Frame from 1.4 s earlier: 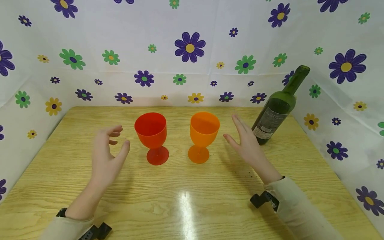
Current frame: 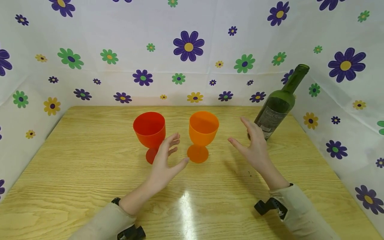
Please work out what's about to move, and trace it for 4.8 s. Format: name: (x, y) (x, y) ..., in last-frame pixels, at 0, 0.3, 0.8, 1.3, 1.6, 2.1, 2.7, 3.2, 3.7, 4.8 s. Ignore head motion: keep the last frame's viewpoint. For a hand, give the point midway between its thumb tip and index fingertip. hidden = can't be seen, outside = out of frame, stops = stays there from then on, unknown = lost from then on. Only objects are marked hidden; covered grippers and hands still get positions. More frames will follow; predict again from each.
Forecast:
green glass wine bottle: (277, 107) (277, 107) (277, 107) (277, 107) (277, 107) (277, 107) (277, 107) (278, 107) (274, 111) (260, 120)
left hand: (185, 145) (189, 141) (194, 138) (198, 134) (200, 133) (204, 135) stops
right hand: (235, 129) (240, 129) (255, 123) (279, 111) (279, 110) (274, 110) (270, 110) (272, 109) (269, 114) (258, 121)

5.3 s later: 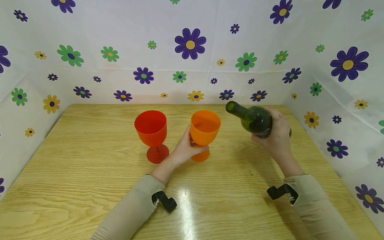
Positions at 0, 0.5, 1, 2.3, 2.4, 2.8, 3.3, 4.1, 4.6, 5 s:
green glass wine bottle: (260, 122) (261, 123) (262, 122) (267, 117) stops
right hand: (258, 122) (257, 123) (257, 122) (261, 116) stops

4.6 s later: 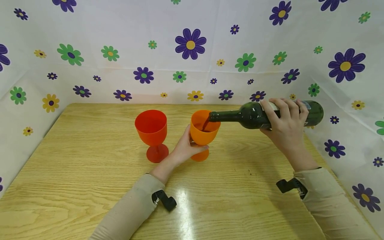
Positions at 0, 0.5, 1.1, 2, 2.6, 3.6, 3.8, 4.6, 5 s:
green glass wine bottle: (268, 115) (268, 115) (269, 115) (267, 117) (263, 121) (259, 127) (258, 128) stops

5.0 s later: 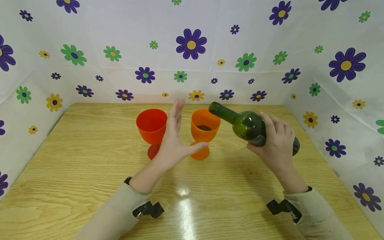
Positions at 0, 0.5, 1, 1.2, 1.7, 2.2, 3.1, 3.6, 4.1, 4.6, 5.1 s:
green glass wine bottle: (256, 129) (253, 126) (250, 117) (247, 113) (238, 105) (229, 98) (216, 96) (212, 96) (208, 94) (206, 94) (205, 94)
left hand: (193, 120) (164, 118) (144, 122) (146, 125) (152, 127) (156, 127) (160, 125) stops
right hand: (253, 129) (250, 126) (247, 118) (244, 113) (235, 105) (227, 100) (214, 98) (210, 97) (207, 96) (204, 95) (202, 95)

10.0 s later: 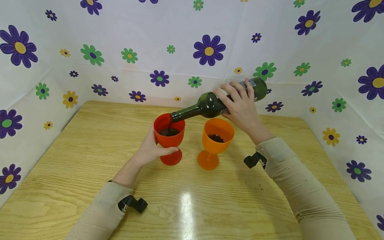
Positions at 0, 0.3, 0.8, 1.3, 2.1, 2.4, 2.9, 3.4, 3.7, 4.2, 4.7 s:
green glass wine bottle: (221, 102) (221, 102) (220, 103) (220, 105) (217, 106) (217, 107) (220, 107) (229, 106) (234, 106) (256, 110) (272, 114)
right hand: (217, 103) (217, 104) (217, 104) (217, 105) (216, 106) (216, 106) (219, 108) (227, 107) (234, 107) (251, 110) (265, 116)

